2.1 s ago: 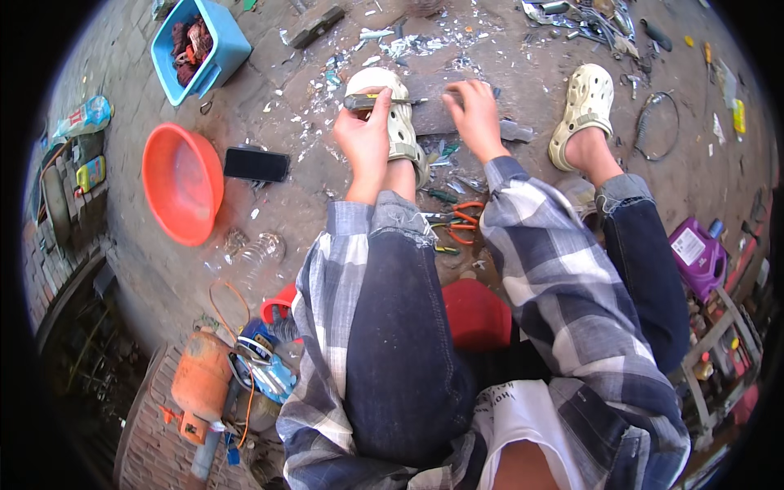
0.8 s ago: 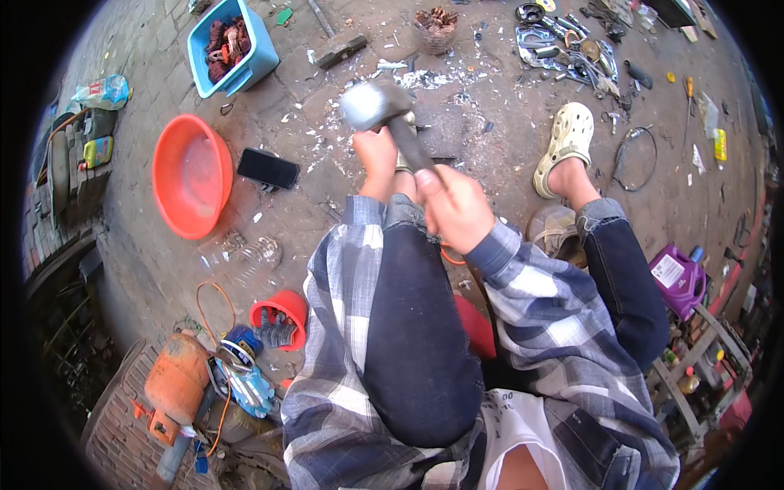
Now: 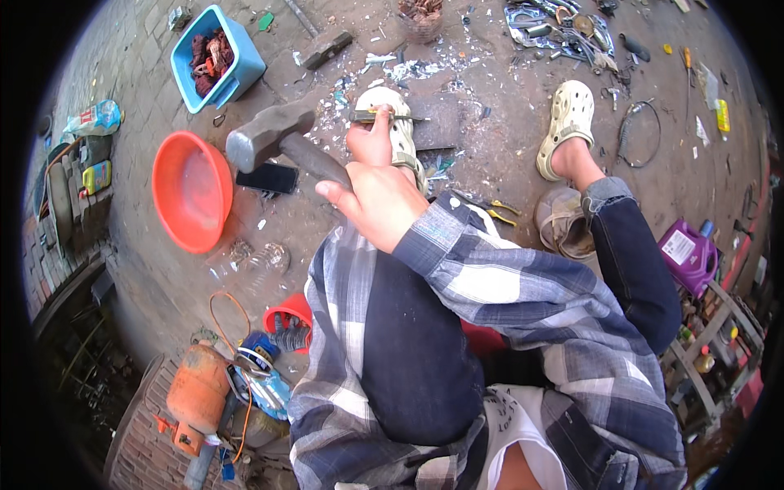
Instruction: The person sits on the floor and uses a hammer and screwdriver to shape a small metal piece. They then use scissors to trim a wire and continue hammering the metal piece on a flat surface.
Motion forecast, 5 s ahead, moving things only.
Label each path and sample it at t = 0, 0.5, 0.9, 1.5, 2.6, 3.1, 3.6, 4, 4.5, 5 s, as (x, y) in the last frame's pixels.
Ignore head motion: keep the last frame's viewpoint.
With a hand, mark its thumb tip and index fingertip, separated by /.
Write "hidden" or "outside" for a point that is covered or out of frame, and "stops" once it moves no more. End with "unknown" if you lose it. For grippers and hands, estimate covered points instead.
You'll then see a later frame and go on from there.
wooden-handled hammer: (306, 154) (297, 157) (479, 155) (741, 306) (669, 187) (597, 153) (442, 99) (425, 132) (418, 126) (417, 120)
yellow and black screwdriver: (382, 116) (386, 116) (389, 117) (404, 102) (398, 105) (407, 104) (397, 101) (400, 104) (414, 98) (404, 102)
left hand: (384, 107)/(379, 106) (392, 108)/(387, 106) (395, 109)/(390, 108) (412, 94)/(400, 93) (413, 102)/(397, 103) (421, 104)/(406, 107) (408, 99)/(400, 100) (411, 100)/(404, 102) (428, 95)/(424, 97) (419, 97)/(413, 96)
right hand: (329, 189)/(346, 162) (307, 188)/(332, 191) (472, 154)/(471, 185) (747, 335)/(715, 355) (681, 190)/(656, 216) (605, 153)/(587, 199) (420, 50)/(448, 116) (389, 110)/(419, 132) (385, 104)/(415, 132) (400, 104)/(427, 133)

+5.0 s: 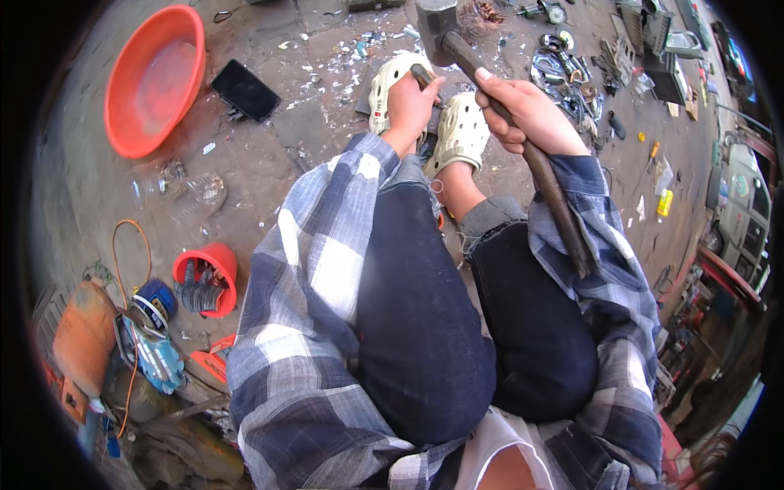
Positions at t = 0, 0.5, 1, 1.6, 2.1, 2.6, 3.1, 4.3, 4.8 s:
wooden-handled hammer: (492, 92) (515, 90) (520, 92) (517, 89) (524, 90) (534, 95) (518, 112) (544, 141) (570, 117)
yellow and black screwdriver: (425, 80) (423, 80) (422, 82) (428, 83) (424, 85) (424, 87) (425, 86) (404, 87) (379, 83)
left hand: (443, 82)/(434, 79) (442, 81)/(431, 83) (439, 82)/(427, 82) (447, 85)/(435, 84) (440, 88)/(429, 84) (440, 90)/(432, 87) (439, 93)/(428, 88) (414, 82)/(414, 79) (376, 72)/(376, 70)
right hand: (479, 72)/(481, 109) (475, 56)/(477, 96) (467, 66)/(471, 106) (486, 58)/(488, 104) (482, 58)/(485, 98) (481, 63)/(486, 105) (464, 80)/(478, 118) (520, 131)/(518, 151) (487, 107)/(500, 99)

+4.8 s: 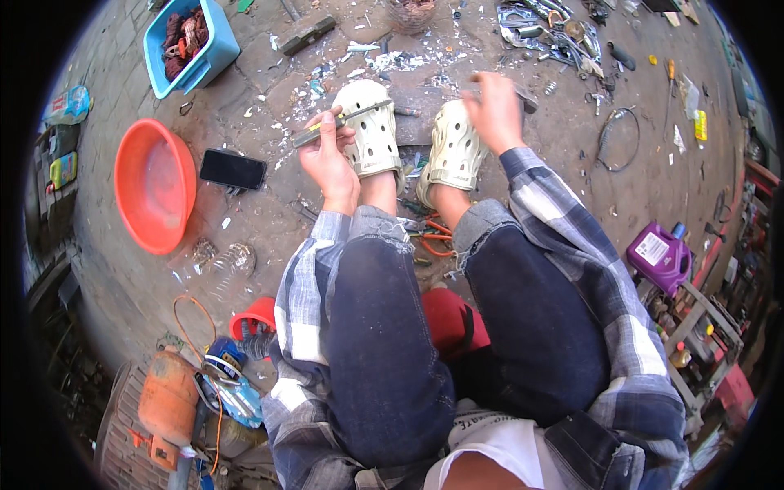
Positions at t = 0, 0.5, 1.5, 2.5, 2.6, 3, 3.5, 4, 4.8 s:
wooden-handled hammer: (526, 108) (526, 108) (526, 108) (526, 108) (526, 108) (526, 108) (526, 108) (526, 108) (506, 129)
yellow and black screwdriver: (336, 124) (334, 130) (338, 130) (354, 124) (356, 123) (305, 124) (305, 139) (344, 128) (371, 122)
small dark cylindrical metal piece: (408, 113) (406, 108) (392, 110) (384, 111) (385, 110) (412, 82) (396, 113) stops
left hand: (326, 116)/(328, 112) (315, 120)/(320, 117) (382, 132)/(369, 108) (390, 126)/(380, 105) (392, 126)/(382, 105) (317, 117)/(319, 108) (294, 125)/(304, 118) (360, 125)/(345, 115) (382, 127)/(368, 119)
right hand: (463, 95)/(475, 81) (420, 114)/(419, 100) (428, 101)/(423, 96) (420, 93)/(408, 84) (416, 101)/(404, 92) (422, 92)/(417, 80) (398, 119)/(394, 106) (441, 108)/(445, 91) (476, 154)/(493, 152)

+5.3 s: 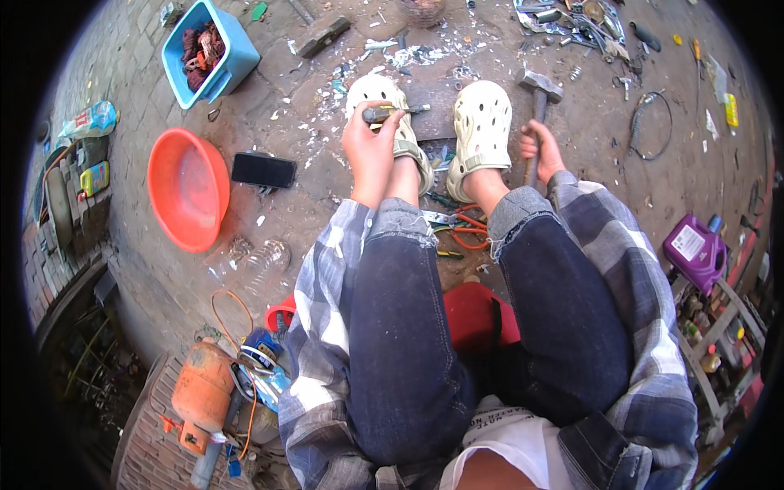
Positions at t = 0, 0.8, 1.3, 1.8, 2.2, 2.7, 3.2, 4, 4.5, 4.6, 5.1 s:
wooden-handled hammer: (538, 120) (500, 149) (456, 105) (488, 111) (541, 109) (533, 104) (525, 108) stops
yellow and black screwdriver: (387, 113) (410, 100) (393, 117) (392, 112) (350, 109) (404, 105) hidden hidden hidden hidden hidden
small dark cylindrical metal piece: (419, 109) (419, 109) (419, 109) (419, 109) (419, 109) (419, 109) (432, 101) (428, 158) (428, 139) (430, 141) (440, 140)
left hand: (400, 113)/(388, 109) (426, 105)/(416, 95) (404, 113)/(396, 105) (407, 113)/(395, 104) (373, 94)/(366, 93) (418, 112)/(397, 106) (444, 163)/(434, 139) (436, 171)/(435, 155) (442, 159)/(428, 148) (447, 159)/(431, 149) (456, 159)/(427, 161)
right hand: (533, 121)/(523, 129) (535, 133)/(533, 145) (499, 112)/(506, 136) (511, 126)/(519, 156) (540, 120)/(555, 139) (514, 106)/(525, 95) (433, 110)/(435, 99) (459, 151)/(457, 147) (457, 147)/(449, 134) (456, 145)/(449, 132) (462, 141)/(456, 133)

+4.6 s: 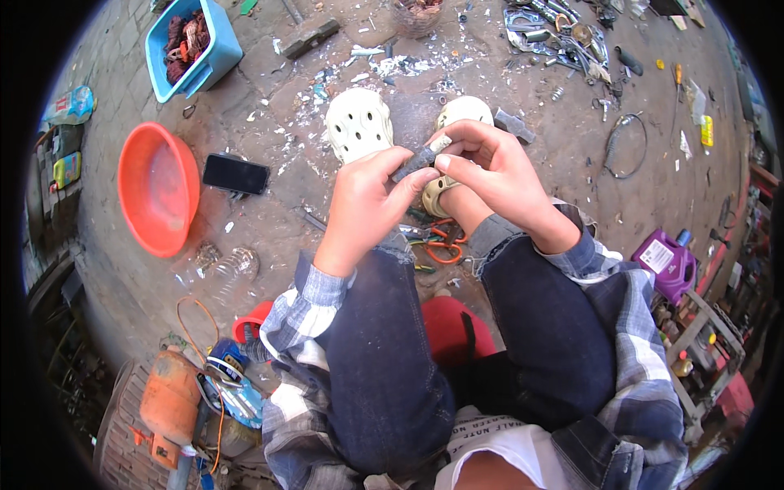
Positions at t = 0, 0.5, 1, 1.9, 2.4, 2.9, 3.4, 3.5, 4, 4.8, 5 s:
small dark cylindrical metal piece: (420, 159) (431, 158) (418, 155) (299, 162) (286, 212) (306, 444) outside outside outside (486, 480) (478, 448)
orange-handled scissors: (437, 240) (437, 240) (437, 240) (437, 240) (421, 240) (495, 371) outside hidden outside (529, 431) (527, 422)
left hand: (430, 176)/(414, 165) (439, 176)/(409, 177) (403, 153)/(423, 205) (300, 170)/(324, 163) (291, 220)/(305, 210) (323, 411)/(320, 383) outside outside outside (480, 474)/(465, 420) (462, 448)/(448, 402)
right hand: (442, 162)/(434, 148) (448, 158)/(442, 150) (437, 160)/(426, 146) (496, 221)/(501, 222) (486, 239)/(492, 241) (499, 263)/(506, 264) (627, 391)/(632, 372) (628, 456)/(654, 420) (523, 482)/(602, 485) (483, 417)/(525, 343) (481, 412)/(518, 351)

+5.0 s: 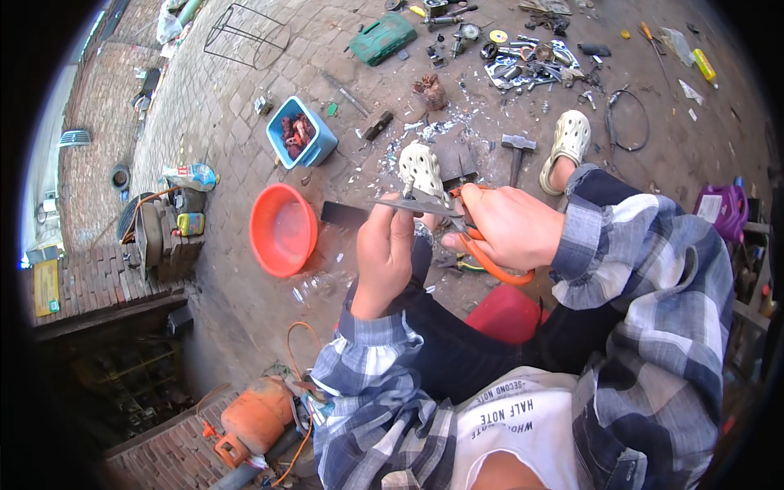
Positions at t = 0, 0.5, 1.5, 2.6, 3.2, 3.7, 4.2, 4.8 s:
small dark cylindrical metal piece: (407, 196) (397, 178) (440, 185) (442, 189) (412, 184) (421, 182) (421, 184) (407, 180)
orange-handled scissors: (461, 218) (453, 202) (479, 136) (478, 143) (470, 178) (465, 194) (465, 207) (453, 215)
left hand: (406, 207)/(415, 213) (405, 189)/(406, 182) (445, 194)/(437, 188) (449, 196)/(444, 183) (412, 189)/(427, 179) (412, 198)/(427, 186) (412, 198)/(425, 186) (397, 191)/(418, 202)
right hand: (450, 241)/(477, 214) (443, 232)/(461, 196) (452, 187)/(450, 166) (455, 193)/(463, 168) (463, 219)/(475, 162) (463, 237)/(477, 177) (453, 248)/(475, 194) (442, 225)/(467, 216)

